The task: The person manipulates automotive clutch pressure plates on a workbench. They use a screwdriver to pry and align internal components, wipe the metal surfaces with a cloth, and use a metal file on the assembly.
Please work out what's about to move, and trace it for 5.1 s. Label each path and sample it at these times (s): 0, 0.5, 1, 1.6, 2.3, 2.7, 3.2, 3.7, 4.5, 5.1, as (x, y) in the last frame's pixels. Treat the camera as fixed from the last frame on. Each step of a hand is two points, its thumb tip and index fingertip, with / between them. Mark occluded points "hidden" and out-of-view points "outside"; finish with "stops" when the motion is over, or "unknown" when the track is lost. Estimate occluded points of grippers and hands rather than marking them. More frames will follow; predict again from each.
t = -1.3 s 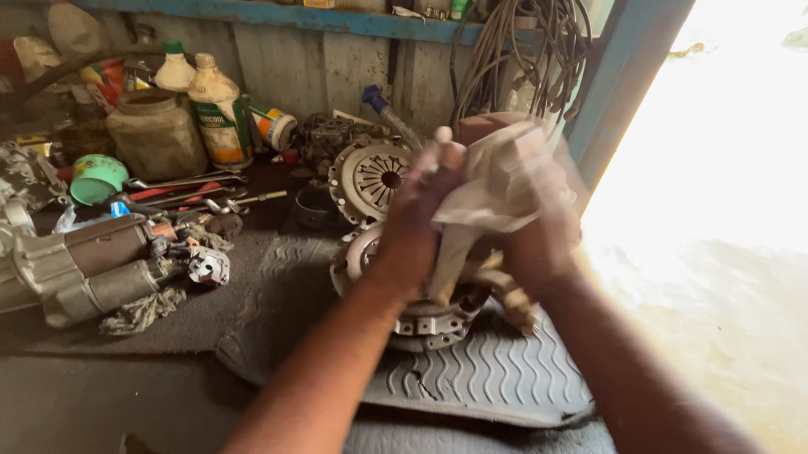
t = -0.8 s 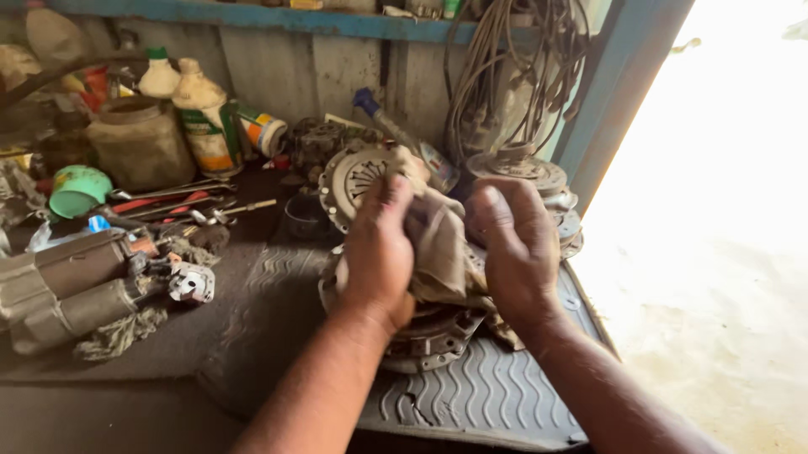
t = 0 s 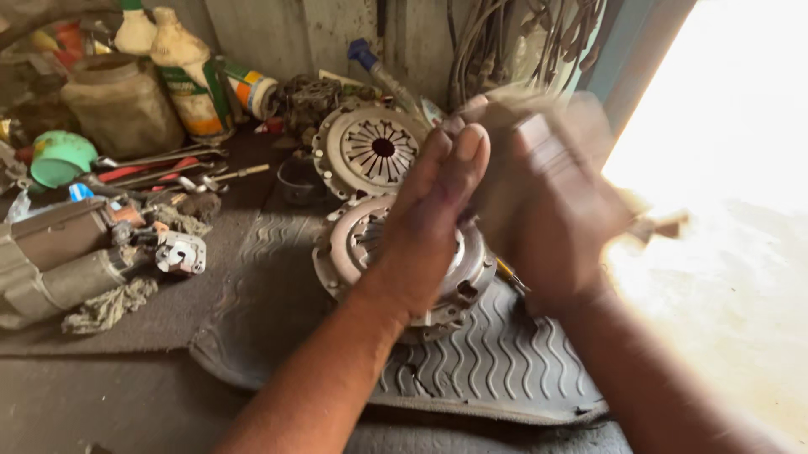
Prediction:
beige cloth rag: (518, 170) (452, 220) (543, 171) (573, 178) (328, 223) (223, 237) (234, 265) stops
long flat steel ruler: (582, 273) (582, 273) (582, 273) (582, 273) (582, 273) (582, 273) (501, 220) (511, 221) (642, 162) (591, 253)
left hand: (466, 135)/(477, 110) (335, 98)/(363, 126) (402, 132)/(537, 158) (571, 222)/(533, 116) (322, 119)/(337, 116) (341, 127)/(319, 116) (288, 163)/(254, 149) (367, 183)/(363, 180) (403, 244)/(396, 207) (402, 248)/(400, 209)
right hand: (511, 157)/(510, 127) (369, 277)/(374, 143) (478, 209)/(452, 164) (649, 110)/(544, 104) (395, 254)/(345, 188) (410, 213)/(419, 174) (535, 239)/(536, 235) (536, 238)/(532, 233) (574, 157)/(535, 184) (479, 247)/(486, 203)

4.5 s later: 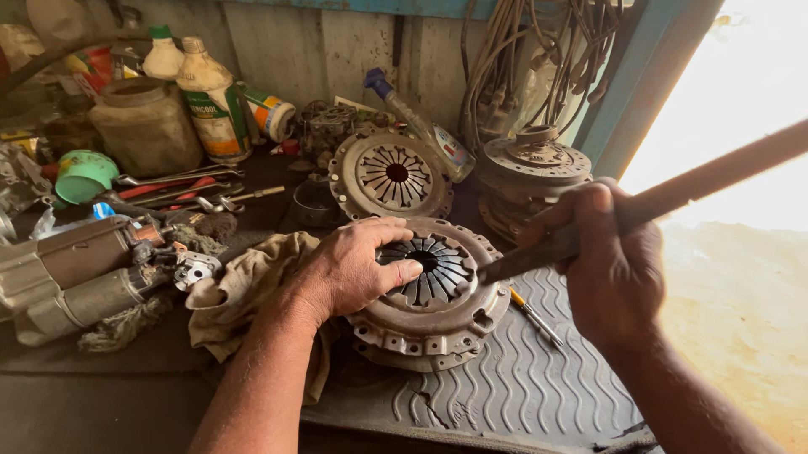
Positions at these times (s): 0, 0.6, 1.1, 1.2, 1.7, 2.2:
long flat steel ruler: (656, 202) (605, 287) (637, 201) (573, 223) (653, 224) (617, 230)
left hand: (415, 272)/(408, 235) (414, 276)/(412, 236) (469, 289)/(467, 257) (473, 271)/(469, 257) (428, 237)/(416, 202) (413, 246)/(413, 241)
right hand: (588, 194)/(549, 219) (492, 277)/(499, 234) (554, 228)/(555, 195) (560, 225)/(555, 194) (526, 252)/(527, 239) (480, 280)/(485, 273)

